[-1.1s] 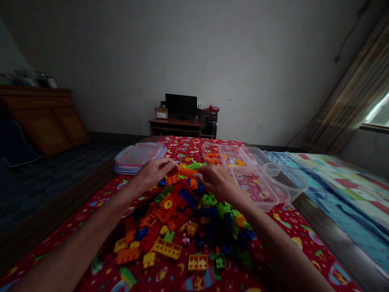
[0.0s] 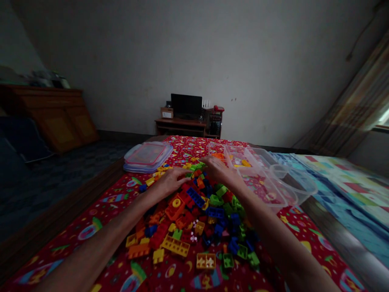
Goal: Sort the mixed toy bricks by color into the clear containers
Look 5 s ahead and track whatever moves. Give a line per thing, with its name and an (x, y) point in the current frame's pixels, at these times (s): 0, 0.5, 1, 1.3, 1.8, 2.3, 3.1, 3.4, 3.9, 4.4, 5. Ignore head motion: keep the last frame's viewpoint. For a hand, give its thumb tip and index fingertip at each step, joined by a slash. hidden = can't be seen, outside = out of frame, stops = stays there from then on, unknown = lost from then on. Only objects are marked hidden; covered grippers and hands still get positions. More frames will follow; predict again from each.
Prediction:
long green toy bricks: (196, 167) (195, 164) (194, 165) (197, 166) (251, 144) (268, 166) hidden hidden hidden hidden hidden
blue toy bricks: (196, 197) (196, 197) (196, 197) (196, 197) (196, 197) (196, 197) (198, 194) (197, 178) (221, 170) (255, 154) (215, 175)
left hand: (191, 178)/(193, 174) (190, 172)/(184, 165) (200, 170)/(197, 164) (198, 167)/(198, 165) (189, 163)/(189, 163) (188, 163)/(188, 164) (192, 194)/(198, 188) (192, 182)/(192, 178) (194, 192)/(193, 182) (196, 195)/(195, 192) (213, 181)/(208, 191)
right hand: (207, 167)/(202, 167) (206, 163)/(203, 158) (195, 175)/(192, 167) (200, 176)/(194, 168) (253, 150)/(251, 151) (262, 150)/(262, 148) (222, 198)/(212, 190) (218, 189)/(211, 184) (226, 177)/(220, 168) (254, 159)/(253, 153) (215, 183)/(210, 174)

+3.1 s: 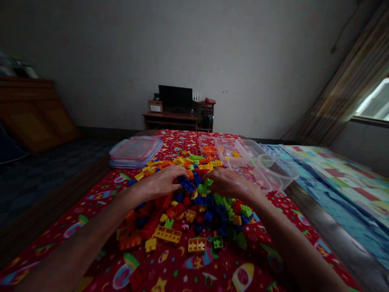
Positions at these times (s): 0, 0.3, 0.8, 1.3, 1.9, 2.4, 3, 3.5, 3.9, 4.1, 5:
blue toy bricks: (188, 186) (186, 171) (208, 161) (241, 144) (202, 165) (208, 166) (277, 154) (278, 165) (279, 178) stops
left hand: (182, 186)/(188, 181) (182, 175)/(183, 171) (184, 184)/(182, 175) (186, 187)/(186, 184) (201, 172)/(197, 182) (202, 175)/(199, 186) (173, 169)/(173, 169) (178, 182)/(179, 173) (186, 183)/(192, 172) (184, 177)/(185, 174) (185, 173)/(192, 167)
right hand: (212, 188)/(202, 181) (208, 179)/(200, 175) (214, 167)/(209, 160) (241, 149)/(241, 144) (203, 174)/(199, 165) (209, 172)/(205, 170) (275, 158)/(276, 156) (240, 153)/(236, 151) (209, 184)/(205, 184) (208, 179)/(205, 177) (215, 164)/(213, 165)

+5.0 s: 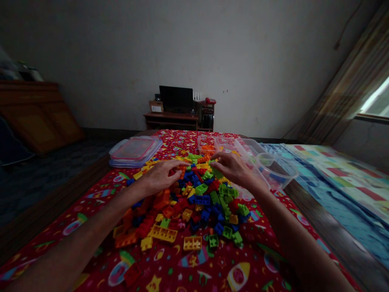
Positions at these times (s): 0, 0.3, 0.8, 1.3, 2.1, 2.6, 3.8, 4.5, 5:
left hand: (182, 172)/(189, 166) (185, 174)/(190, 169) (199, 184)/(199, 179) (199, 177)/(194, 167) (170, 165)/(172, 166) (172, 167)/(175, 170) (173, 168)/(177, 170) (175, 167)/(178, 170) (169, 163)/(175, 159)
right hand: (211, 163)/(210, 164) (222, 166)/(222, 168) (206, 177)/(203, 176) (200, 180)/(198, 177) (213, 165)/(212, 163) (211, 166)/(211, 164) (208, 169)/(208, 168) stops

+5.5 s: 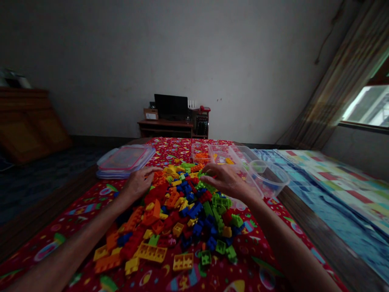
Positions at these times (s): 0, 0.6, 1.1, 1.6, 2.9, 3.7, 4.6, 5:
small green toy brick: hidden (205, 174) (208, 171) (248, 151) hidden hidden hidden hidden
left hand: (155, 174)/(163, 172) (157, 177)/(165, 176) (158, 178)/(165, 177) (158, 178)/(164, 179) (144, 270)/(162, 227) (199, 282)/(212, 274) (181, 183)/(185, 183) (195, 217)/(202, 205)
right hand: (202, 178)/(202, 178) (203, 176)/(202, 177) (208, 174)/(207, 169) (242, 145)/(244, 143) (217, 217)/(207, 204) (223, 256)/(211, 233) (200, 168)/(195, 165) (210, 187)/(207, 181)

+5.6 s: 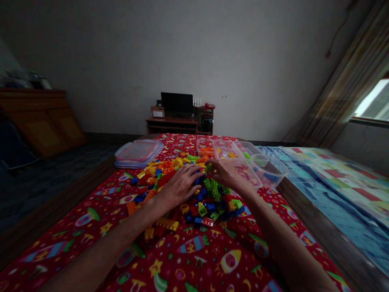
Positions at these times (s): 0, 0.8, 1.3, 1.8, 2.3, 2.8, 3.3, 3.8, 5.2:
lime green toy bricks: hidden hidden (201, 176) (200, 175) (198, 173) (199, 173) (250, 140) (247, 155) (247, 155)
left hand: (199, 186)/(205, 177) (205, 191)/(210, 187) (197, 181)/(198, 176) (197, 178)/(197, 173) (198, 177)/(198, 171) (196, 168)/(195, 164) (183, 162)/(185, 163) (180, 163)/(183, 165) (184, 179)/(185, 181)
right hand: (211, 172)/(205, 167) (213, 180)/(211, 179) (214, 175)/(206, 171) (211, 172)/(208, 176) (201, 170)/(198, 164) (198, 174)/(195, 169) (252, 137)/(250, 135) (254, 142)/(250, 141) (208, 175)/(196, 168)

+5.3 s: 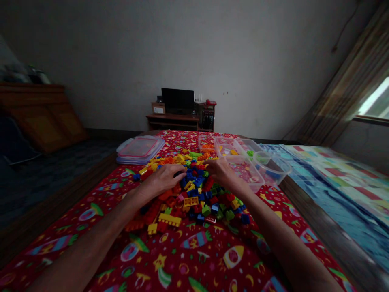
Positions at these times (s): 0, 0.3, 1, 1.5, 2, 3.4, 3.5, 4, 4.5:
green toy bricks: hidden hidden (195, 155) (195, 162) (199, 165) (209, 163) (209, 163) (250, 133) (248, 152)
left hand: (186, 173)/(187, 175) (182, 170)/(186, 166) (191, 163)/(193, 159) (194, 166)/(200, 160) (201, 171)/(205, 163) (205, 158)/(211, 163) (205, 158)/(211, 164) (186, 142)/(187, 145) (185, 143)/(184, 145)
right hand: (211, 172)/(201, 166) (205, 176)/(197, 169) (212, 165)/(209, 163) (223, 172)/(224, 175) (218, 173)/(215, 167) (202, 168)/(202, 162) (202, 167)/(202, 163) (245, 136)/(245, 134) (246, 132)/(247, 130)

